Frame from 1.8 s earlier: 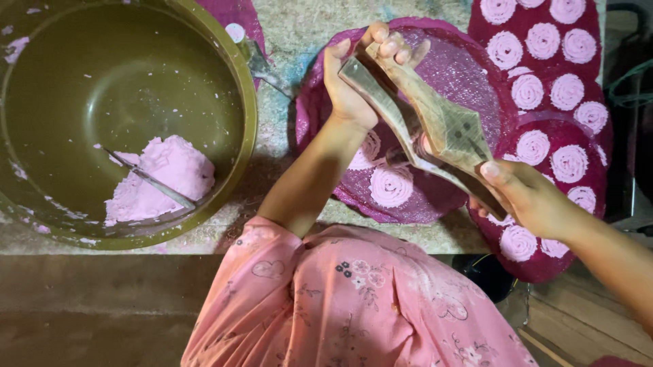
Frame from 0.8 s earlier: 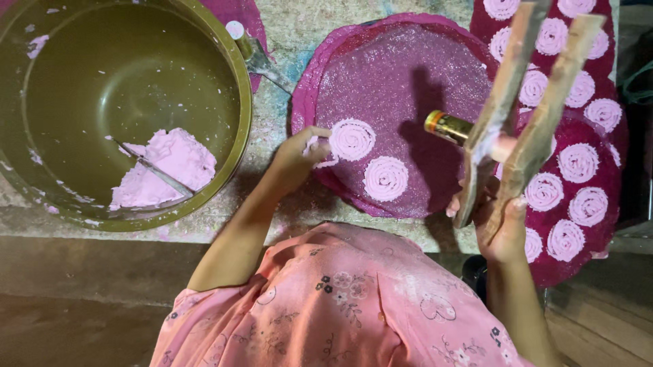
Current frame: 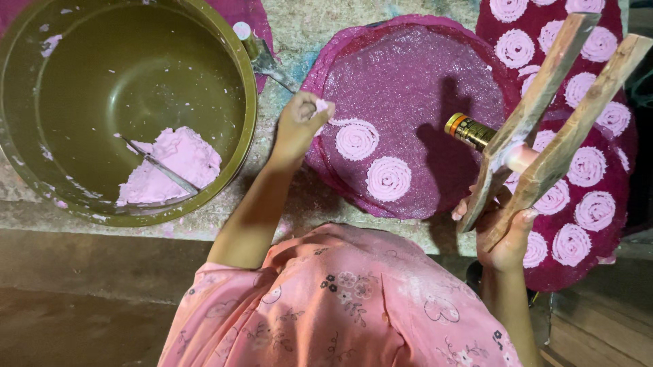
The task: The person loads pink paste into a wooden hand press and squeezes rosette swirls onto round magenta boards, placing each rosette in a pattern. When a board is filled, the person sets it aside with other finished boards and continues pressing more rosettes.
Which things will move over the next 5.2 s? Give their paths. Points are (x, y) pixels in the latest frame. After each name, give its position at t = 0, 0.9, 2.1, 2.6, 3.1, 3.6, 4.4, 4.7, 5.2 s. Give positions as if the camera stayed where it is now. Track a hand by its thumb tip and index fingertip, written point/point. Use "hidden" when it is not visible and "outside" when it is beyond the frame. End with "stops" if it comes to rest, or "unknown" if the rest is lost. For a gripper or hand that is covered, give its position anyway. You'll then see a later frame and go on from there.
wooden hand press: (525, 151) (526, 156) (535, 178) (535, 179) (422, 139) (383, 117) (386, 107) (373, 119) (358, 113)
left hand: (333, 106)/(322, 102) (357, 178)/(358, 174) (334, 180)/(348, 157) (325, 93)/(324, 81) (304, 98)/(319, 68) (284, 43)/(309, 59) (276, 32)/(311, 46) (266, 43)/(301, 59) (255, 30)/(289, 47)
right hand: (537, 216)/(479, 187) (540, 223)/(489, 184) (535, 250)/(490, 202) (538, 249)/(477, 211) (472, 183)/(423, 182) (438, 141)/(437, 178) (440, 127)/(450, 166) (430, 144)/(436, 184) (414, 135)/(418, 169)

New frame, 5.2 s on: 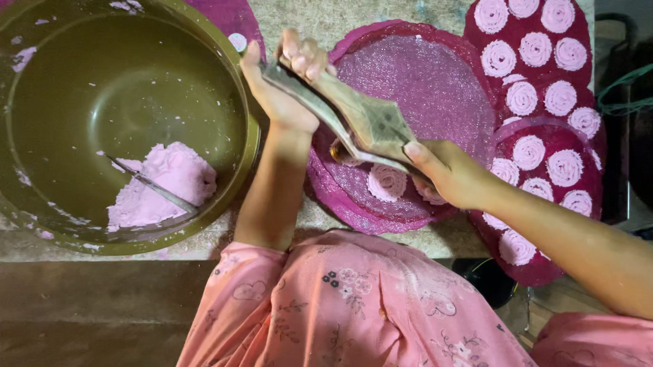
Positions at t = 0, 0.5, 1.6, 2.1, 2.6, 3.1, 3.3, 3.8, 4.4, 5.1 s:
wooden hand press: (359, 124) (379, 101) (384, 68) (348, 111) (477, 115) (563, 198) (550, 189) (539, 187) (534, 185) (239, 262)
left hand: (253, 44)/(288, 61) (281, 21)/(311, 38) outside (226, 22)/(270, 31) (310, 116)/(319, 109) (328, 174)/(331, 171) (328, 172)/(331, 169) (335, 171)/(333, 168) (331, 179)/(336, 174) (264, 263)/(278, 240)
right hand: (414, 145)/(416, 176) (424, 122)/(426, 150) (440, 100)/(436, 127) (404, 131)/(397, 154) (511, 188)/(455, 175) (573, 258)/(503, 233) (561, 254)/(497, 224) (548, 246)/(492, 217) (545, 241)/(490, 214) (315, 276)/(314, 235)

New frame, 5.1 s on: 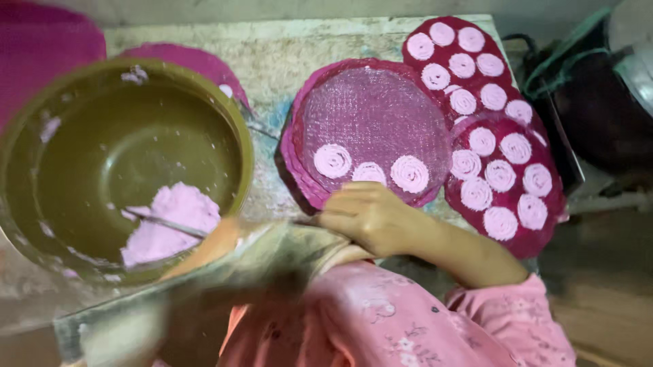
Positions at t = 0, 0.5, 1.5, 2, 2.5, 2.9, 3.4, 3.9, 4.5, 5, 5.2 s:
wooden hand press: (255, 267) (163, 317) (179, 166) (156, 178) (85, 195) (85, 200) (86, 194) (169, 193) (170, 185) (113, 146) (127, 150)
metal knife: (168, 222) (168, 222) (168, 222) (168, 222) (190, 212) (208, 202) (221, 240) (169, 203) (130, 207) (127, 204) (174, 157)
left hand: (277, 269)/(287, 248) (156, 304)/(181, 284) (187, 206)/(183, 182) (183, 190)/(159, 154) (117, 196)/(66, 168) (119, 199)/(81, 173) (129, 197)/(90, 174) (182, 206)/(180, 184) (176, 197)/(184, 183) (134, 163)/(114, 142) (143, 159)/(127, 145)
right hand: (328, 259)/(320, 223) (219, 331)/(236, 315) (209, 200)/(204, 165) (191, 216)/(146, 187) (222, 224)/(220, 209) (240, 208)/(244, 203) (250, 240)/(252, 237) (213, 210)/(213, 197) (188, 214)/(181, 198) (194, 218)/(175, 194) (222, 188)/(213, 161)

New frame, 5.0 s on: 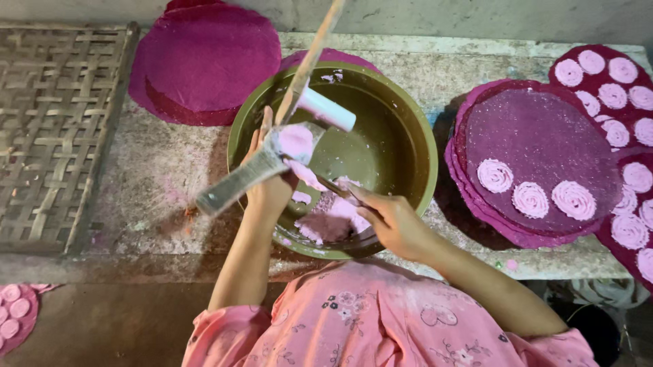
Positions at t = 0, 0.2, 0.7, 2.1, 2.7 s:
wooden hand press: (289, 135) (298, 139) (230, 124) (526, 221) (631, 202)
metal knife: (332, 188) (357, 152) (331, 206) (329, 220) (329, 220)
round magenta mesh board: (536, 158) (536, 158) (536, 158) (536, 158) (487, 162)
left hand: (302, 151)/(290, 131) (309, 149)/(299, 135) (253, 147)/(240, 135) (521, 251)/(529, 218) (427, 136)/(421, 122)
right hand: (361, 209)/(349, 185) (376, 186)/(366, 160) (349, 214)/(347, 193) (596, 257)/(569, 190) (622, 266)/(575, 227)

